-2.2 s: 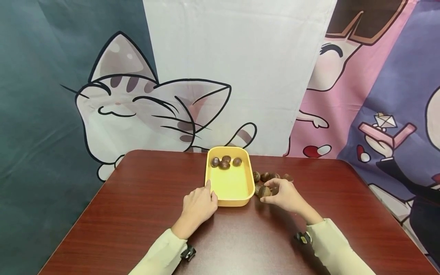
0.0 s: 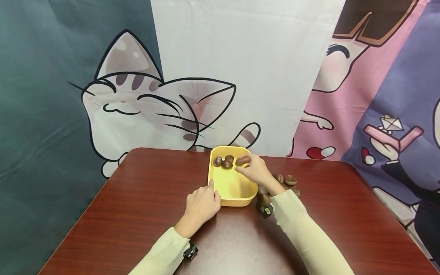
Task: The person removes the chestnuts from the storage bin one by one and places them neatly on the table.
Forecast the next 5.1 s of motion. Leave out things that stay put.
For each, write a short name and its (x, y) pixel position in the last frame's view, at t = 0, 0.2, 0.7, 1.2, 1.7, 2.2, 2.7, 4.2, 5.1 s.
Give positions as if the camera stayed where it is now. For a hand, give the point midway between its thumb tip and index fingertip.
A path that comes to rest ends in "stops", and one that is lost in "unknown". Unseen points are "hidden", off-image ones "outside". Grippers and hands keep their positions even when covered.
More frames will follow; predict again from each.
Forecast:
brown chestnut: (227, 165) (227, 165) (227, 165) (227, 165) (223, 167) (217, 169) (217, 175) (218, 180) (218, 182)
right hand: (236, 164) (232, 161) (226, 162) (224, 165) (222, 168) (218, 173) (216, 176) (216, 184) (215, 188)

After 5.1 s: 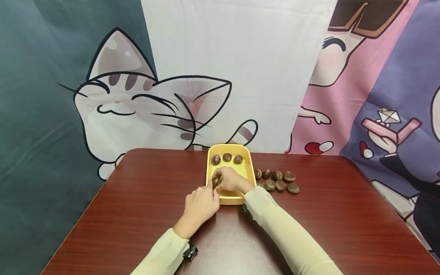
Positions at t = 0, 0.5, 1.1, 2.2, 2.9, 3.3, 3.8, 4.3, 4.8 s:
brown chestnut: (216, 181) (216, 180) (235, 174) (275, 192) (274, 201) stops
right hand: (214, 187) (215, 186) (232, 179) (273, 198) (274, 204) (265, 187) (232, 164) stops

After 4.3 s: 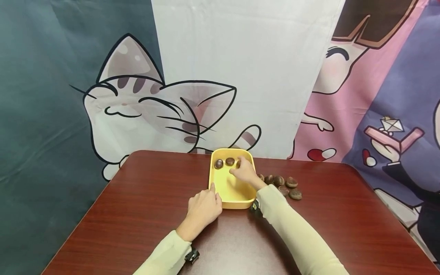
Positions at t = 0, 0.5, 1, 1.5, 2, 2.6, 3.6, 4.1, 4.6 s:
brown chestnut: (239, 163) (234, 166) (224, 172) (218, 178) (218, 183) (219, 182) (245, 175) (271, 185) (288, 200)
right hand: (234, 163) (233, 166) (225, 173) (219, 180) (216, 186) (218, 186) (240, 176) (267, 187) (286, 201)

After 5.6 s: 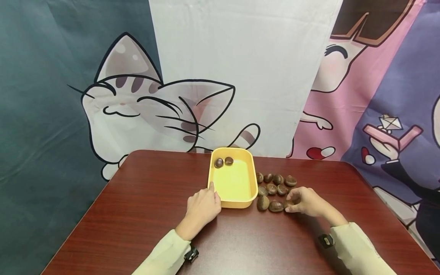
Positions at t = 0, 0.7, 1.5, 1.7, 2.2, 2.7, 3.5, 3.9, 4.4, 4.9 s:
right hand: (287, 208) (286, 199) (243, 165) (234, 157) (227, 142) (228, 142) (228, 154) (225, 160) (225, 164) (225, 165)

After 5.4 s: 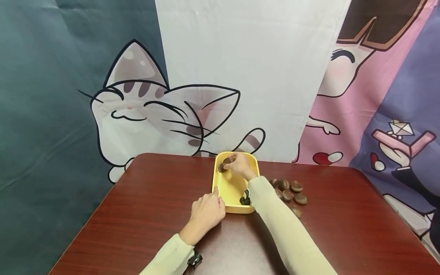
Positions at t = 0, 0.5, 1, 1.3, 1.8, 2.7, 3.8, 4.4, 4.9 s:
brown chestnut: (228, 161) (232, 158) (253, 165) (277, 174) (297, 191) (307, 210) stops
right hand: (226, 163) (229, 160) (250, 166) (274, 176) (297, 195) (307, 215) (285, 176) (250, 158) (233, 155)

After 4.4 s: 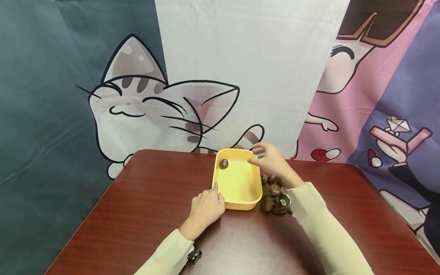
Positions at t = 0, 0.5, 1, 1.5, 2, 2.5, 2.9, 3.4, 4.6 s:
brown chestnut: (223, 163) (223, 163) (223, 163) (223, 163) (223, 164) (223, 164) (223, 160) (232, 157) (294, 184)
right hand: (250, 154) (232, 152) (227, 148) (224, 156) (221, 166) (221, 168) (222, 164) (230, 158) (293, 186)

